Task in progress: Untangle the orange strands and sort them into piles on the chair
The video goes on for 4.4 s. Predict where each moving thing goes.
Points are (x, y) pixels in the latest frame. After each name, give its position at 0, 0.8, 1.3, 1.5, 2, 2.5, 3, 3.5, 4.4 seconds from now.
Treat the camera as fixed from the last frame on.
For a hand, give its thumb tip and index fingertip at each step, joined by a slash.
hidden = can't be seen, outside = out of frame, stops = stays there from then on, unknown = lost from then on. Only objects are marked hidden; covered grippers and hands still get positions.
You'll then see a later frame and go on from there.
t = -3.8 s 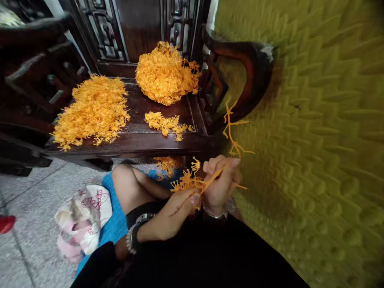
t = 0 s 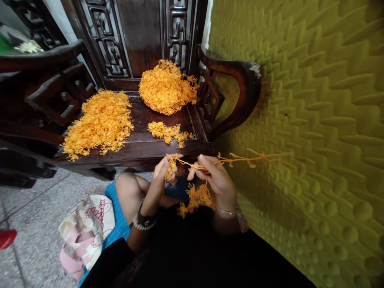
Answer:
orange branching strand: (207, 170) (214, 198) (232, 177) (231, 171) (228, 170) (223, 157) (199, 166) (184, 169) (175, 185)
handful of orange tufts: hidden (145, 222) (119, 166) (163, 129) (177, 129) hidden hidden hidden hidden
right hand: (199, 154)/(194, 176) (213, 183)/(222, 194) (235, 157)/(238, 173) (238, 150)/(238, 167) (237, 148)/(237, 165) (240, 140)/(232, 152) (216, 153)/(214, 160) (210, 189)/(202, 186) (191, 166)/(191, 175)

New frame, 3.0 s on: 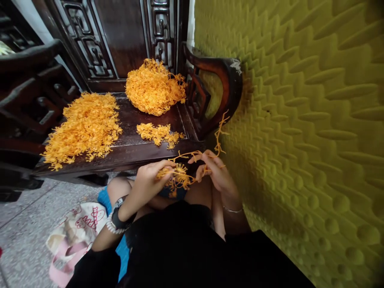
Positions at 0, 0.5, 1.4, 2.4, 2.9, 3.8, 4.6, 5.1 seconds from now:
orange branching strand: (187, 166) (172, 170) (163, 188) (178, 168) (189, 169) (210, 172) (182, 172) (197, 163)
handful of orange tufts: hidden hidden hidden hidden (139, 185) hidden (155, 174) (165, 185)
left hand: (174, 171)/(176, 168) (162, 168)/(164, 168) (172, 191)/(174, 176) (179, 188)/(178, 198) (143, 181)/(142, 176) unknown
right hand: (203, 152)/(202, 159) (200, 188)/(192, 186) (178, 167)/(180, 176) (183, 175)/(186, 190) unknown

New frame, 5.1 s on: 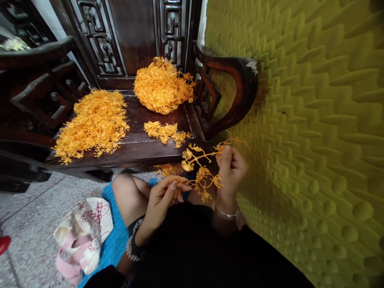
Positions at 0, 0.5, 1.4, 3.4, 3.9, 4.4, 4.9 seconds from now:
orange branching strand: (207, 164) (194, 169) (195, 174) hidden hidden (181, 202) (195, 190)
handful of orange tufts: (174, 184) (171, 176) (176, 177) hidden hidden (119, 161) hidden
left hand: (176, 183)/(183, 184) (179, 179)/(181, 189) (184, 175)/(182, 189) unknown
right hand: (229, 147)/(223, 164) (207, 153)/(208, 169) (200, 151)/(209, 169) (299, 245)/(222, 177) (195, 200)/(181, 169) (186, 203)/(183, 182) (213, 166)/(214, 154)

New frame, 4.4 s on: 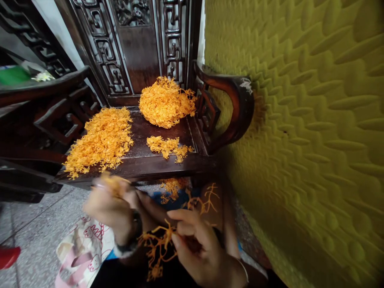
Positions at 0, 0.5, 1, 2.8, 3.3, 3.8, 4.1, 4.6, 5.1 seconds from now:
orange branching strand: (171, 232) (192, 214) (199, 203) (199, 197) (193, 193) (202, 188) (197, 201) (178, 205) (185, 217)
left hand: (115, 180)/(129, 194) (187, 146)/(184, 145) (189, 140)/(187, 144) unknown
right hand: (179, 232)/(173, 210) (211, 186)/(213, 173) (213, 185)/(216, 188) (224, 177)/(225, 180) (221, 177)/(221, 176) (226, 179)/(228, 177) (216, 181)/(216, 178) (202, 200)/(200, 205) (220, 178)/(218, 180)

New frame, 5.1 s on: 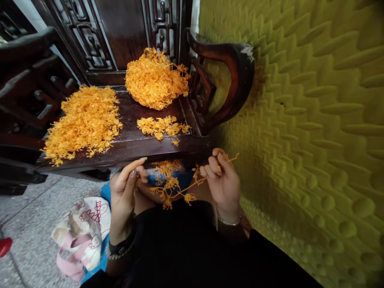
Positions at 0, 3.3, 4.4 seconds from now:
orange branching strand: (183, 190) (191, 180) (169, 197)
handful of orange tufts: (133, 175) (65, 187) (130, 172)
left hand: (136, 171)/(141, 160) (48, 176)/(67, 172) (136, 171)/(141, 187)
right hand: (217, 152)/(215, 155) (205, 169)/(210, 188) (184, 179)/(193, 199)

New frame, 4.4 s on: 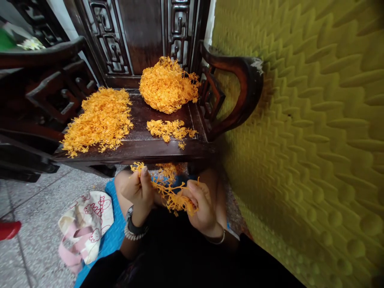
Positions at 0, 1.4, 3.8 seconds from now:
orange branching strand: (173, 197) (206, 167) (190, 183)
handful of orange tufts: (138, 169) (176, 130) hidden
left hand: (144, 169)/(146, 184) (185, 132)/(185, 121) (100, 135)/(113, 144)
right hand: (189, 180)/(196, 201) (231, 158)/(224, 176) (213, 174)/(215, 195)

